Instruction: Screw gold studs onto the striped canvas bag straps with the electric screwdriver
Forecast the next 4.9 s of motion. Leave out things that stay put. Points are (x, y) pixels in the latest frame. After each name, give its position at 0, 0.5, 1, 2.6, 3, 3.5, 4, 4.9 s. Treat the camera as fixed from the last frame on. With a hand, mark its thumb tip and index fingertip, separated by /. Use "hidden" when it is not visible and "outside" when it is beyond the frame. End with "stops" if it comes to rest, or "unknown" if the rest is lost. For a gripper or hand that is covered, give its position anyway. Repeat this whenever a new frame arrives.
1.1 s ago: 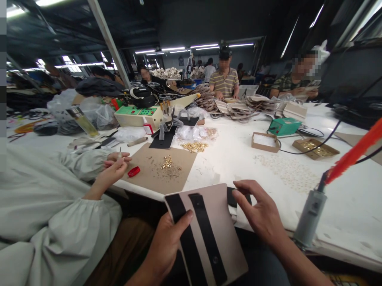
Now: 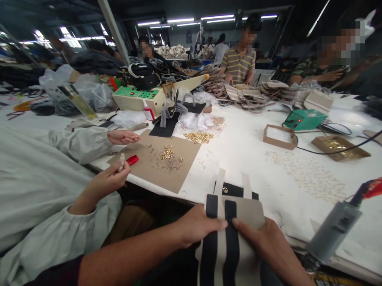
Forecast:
beige canvas bag panel with black stripes: (233, 246) (230, 230) (231, 222) (230, 204) (230, 203) (229, 218) (230, 222) (230, 224)
left hand: (233, 226)/(233, 214) (225, 190)/(223, 190) (223, 188)/(222, 189) (221, 189)/(222, 183) (221, 190)/(222, 183) (226, 197)/(224, 186) stops
right hand: (237, 217)/(235, 220) (231, 189)/(236, 197) (231, 188)/(238, 197) (337, 198)/(336, 199) (313, 191)/(311, 191) unknown

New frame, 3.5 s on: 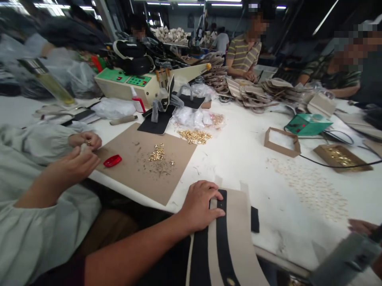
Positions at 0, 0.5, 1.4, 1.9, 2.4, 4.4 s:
beige canvas bag panel with black stripes: (226, 242) (226, 249) (226, 251) (230, 252) (229, 251) (227, 254)
grey electric screwdriver: (346, 262) (346, 262) (346, 262) (346, 262) hidden (262, 178)

